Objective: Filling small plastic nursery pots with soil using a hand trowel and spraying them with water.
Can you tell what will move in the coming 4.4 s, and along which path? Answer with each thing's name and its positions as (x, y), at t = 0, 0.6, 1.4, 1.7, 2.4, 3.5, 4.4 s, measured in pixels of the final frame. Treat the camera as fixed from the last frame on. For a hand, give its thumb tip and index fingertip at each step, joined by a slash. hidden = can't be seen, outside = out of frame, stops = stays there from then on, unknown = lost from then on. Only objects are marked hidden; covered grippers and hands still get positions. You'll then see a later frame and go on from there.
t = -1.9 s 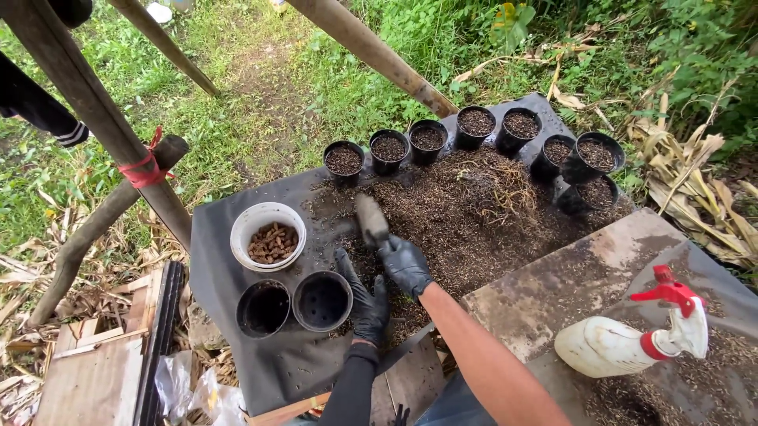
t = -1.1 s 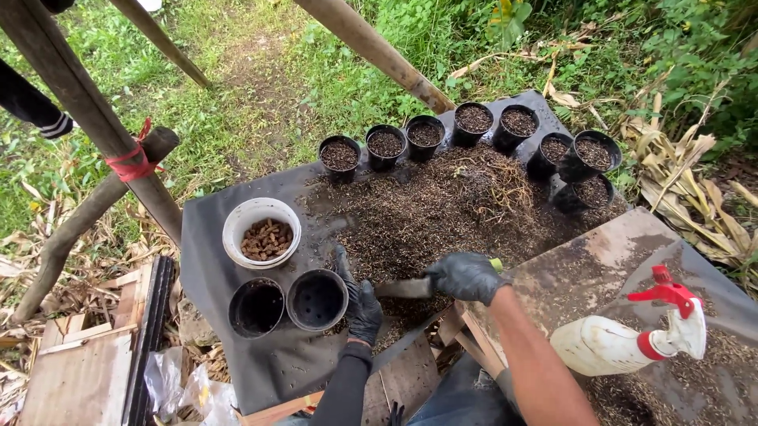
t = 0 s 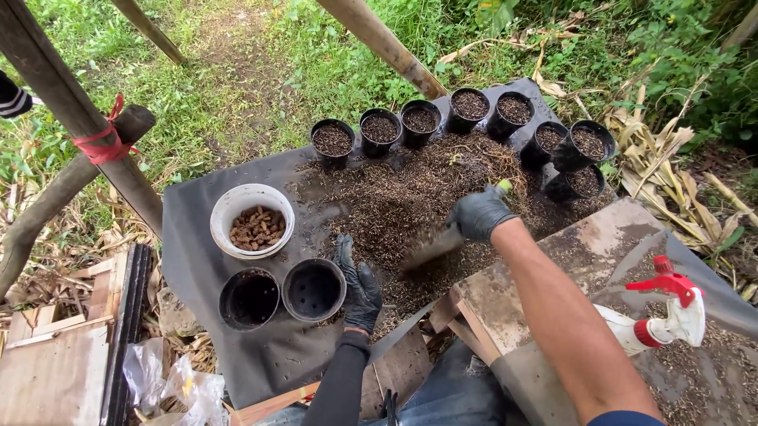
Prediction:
metal hand trowel with green-tipped handle: (455, 234) (476, 224) (479, 205) (468, 226) (476, 239) (467, 201) (455, 228)
left hand: (362, 264)/(351, 238) (363, 263)/(351, 238) (364, 260)/(354, 236) (364, 262)/(354, 235) (367, 257)/(356, 237) (374, 254)/(355, 233) (399, 224)/(405, 211)
right hand: (470, 227)/(465, 228) (475, 208)/(478, 210) (478, 201)/(481, 203) (479, 217)/(475, 220) (484, 239)/(476, 238) (468, 214)/(458, 204) (443, 248)/(449, 244)

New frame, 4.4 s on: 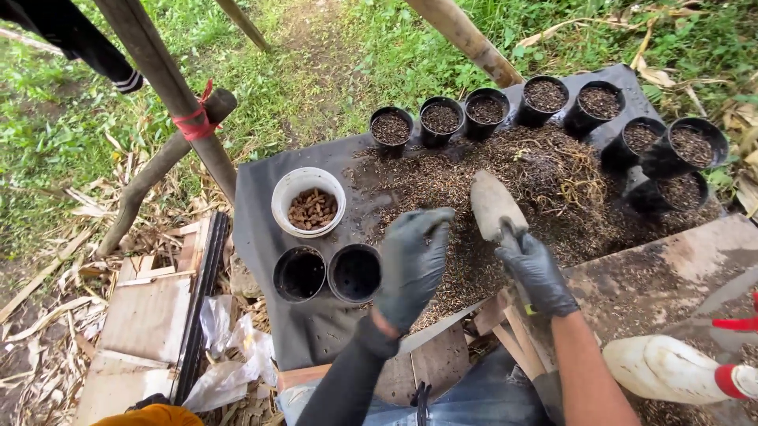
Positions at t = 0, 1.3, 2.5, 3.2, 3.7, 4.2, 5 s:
metal hand trowel with green-tipped handle: (507, 231) (507, 233) (502, 233) (502, 234) (507, 234) (523, 226) (522, 223)
small black plastic nursery pot: (300, 273) (294, 296) (419, 274) (410, 262) (406, 243) (407, 233) (408, 231)
left hand: (443, 221)/(450, 208) (244, 273)/(301, 264) (449, 299)/(394, 249) (434, 275)/(392, 245) (428, 262)/(391, 223) (429, 240)/(385, 199) (427, 244)/(400, 205)
right hand: (492, 251)/(499, 247) (499, 252)/(499, 238) (499, 252)/(500, 235) (498, 251)/(500, 235) (498, 256)/(506, 237) (507, 244)/(516, 234) (512, 241)/(515, 229)

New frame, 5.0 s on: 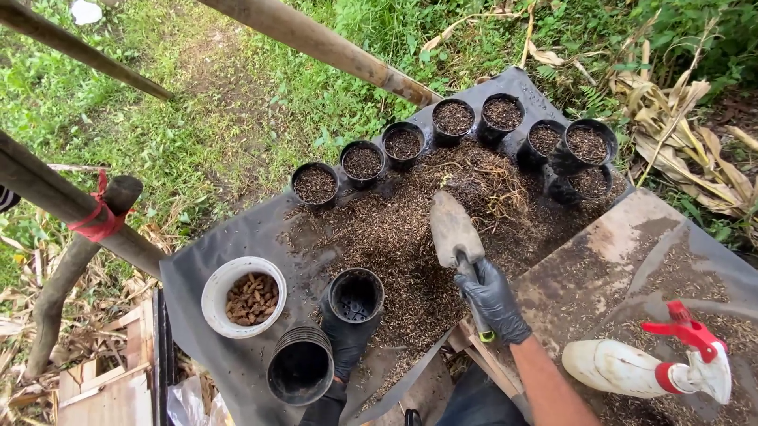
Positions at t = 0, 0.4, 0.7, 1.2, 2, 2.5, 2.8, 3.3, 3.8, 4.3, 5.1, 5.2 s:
metal hand trowel with green-tipped handle: (462, 257) (459, 259) (458, 260) (452, 261) (449, 323) (442, 287) (455, 291) (463, 298) (449, 283) (467, 284) (490, 287) (480, 286)
small black plastic nursery pot: (355, 296) (357, 300) (362, 303) (367, 314) (359, 317) (367, 316) (380, 328) (385, 307) (384, 304) (385, 311) (391, 296) (389, 296)
left hand: (376, 307)/(338, 275) (382, 314)/(353, 280) (377, 319)/(354, 280) (392, 329)/(355, 292) (342, 324)/(354, 301) (388, 330)/(360, 301) (401, 337)/(376, 303) (400, 324)/(362, 293) (401, 320)/(360, 292) (406, 323)/(366, 293) (412, 307)/(374, 278) (410, 307)/(374, 278)
right hand: (456, 278)/(458, 263) (455, 279)/(456, 267) (453, 282)/(456, 266) (448, 280)/(449, 266) (461, 308)/(469, 318) (456, 279)/(453, 289) (463, 290)/(476, 284) (489, 301)/(496, 263) (485, 284)/(501, 264) (476, 275)/(472, 263) (491, 280)/(488, 259) (481, 280)/(480, 261)

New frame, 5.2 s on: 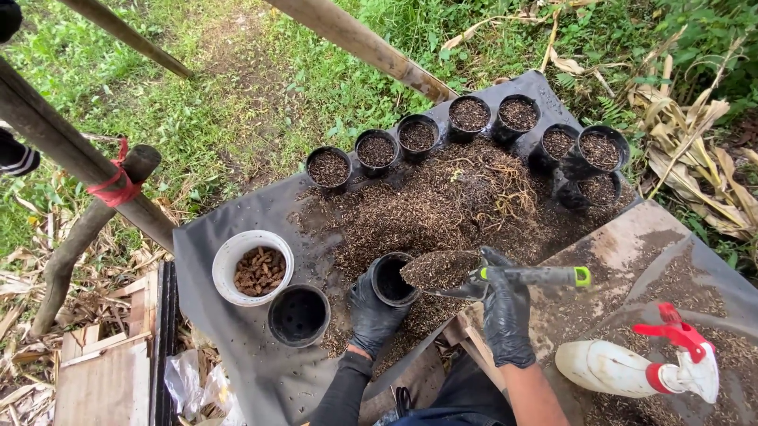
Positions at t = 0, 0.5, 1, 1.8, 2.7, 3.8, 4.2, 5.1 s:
metal hand trowel with green-tipped handle: (484, 276) (473, 276) (475, 277) (479, 271) (477, 275) (462, 279) (494, 278) (489, 273)
right hand: (487, 270)/(487, 253) (470, 271)/(472, 266) (472, 269)/(475, 258) (478, 265)/(485, 251) (458, 269)/(467, 256) (447, 279)/(456, 250) (490, 275)/(492, 258) (488, 265)/(501, 248)

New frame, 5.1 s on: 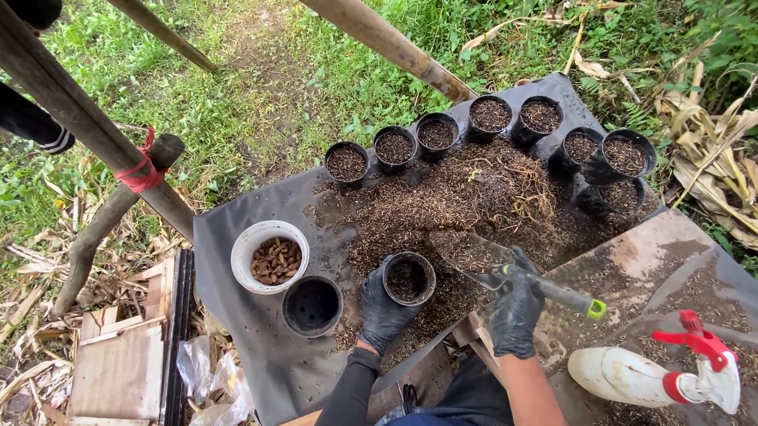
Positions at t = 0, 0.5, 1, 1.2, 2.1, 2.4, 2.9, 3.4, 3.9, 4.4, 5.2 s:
metal hand trowel with green-tipped handle: (503, 273) (486, 278) (481, 278) (479, 278) (442, 283) (445, 282) (508, 264) (494, 261) (498, 265) (481, 266) (456, 281)
right hand: (502, 265)/(516, 248) (489, 275)/(493, 256) (485, 275)/(492, 261) (482, 275)/(491, 260) (423, 288)/(428, 264) (431, 285)/(441, 258) (494, 259)/(510, 241) (487, 258)/(494, 244) (500, 261)/(507, 250) (476, 259)/(480, 247) (452, 277)/(460, 257)

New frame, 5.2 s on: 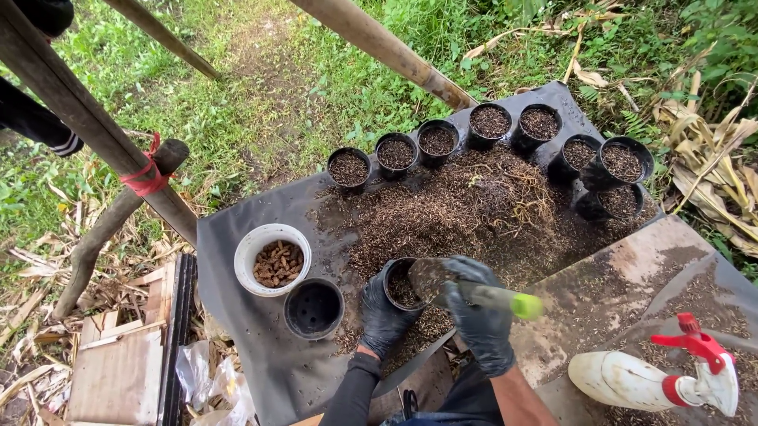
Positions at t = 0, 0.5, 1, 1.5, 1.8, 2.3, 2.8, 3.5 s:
metal hand trowel with green-tipped handle: (456, 285) (466, 243) (488, 260) (497, 262) (475, 268) (467, 272) (439, 286) (452, 288)
left hand: (432, 296)/(404, 261) (422, 297)/(398, 267) (426, 299)/(397, 264) (422, 298)/(401, 265) (434, 293)/(413, 260) (424, 296)/(400, 266) (427, 295)/(399, 261) (427, 300)/(389, 265)
right hand: (452, 281)/(460, 261) (450, 243)/(463, 224) (483, 253)/(494, 243) (495, 255)/(499, 247) (475, 260)/(479, 253) (462, 267)/(472, 255) (432, 287)/(446, 265) (442, 290)/(467, 259)

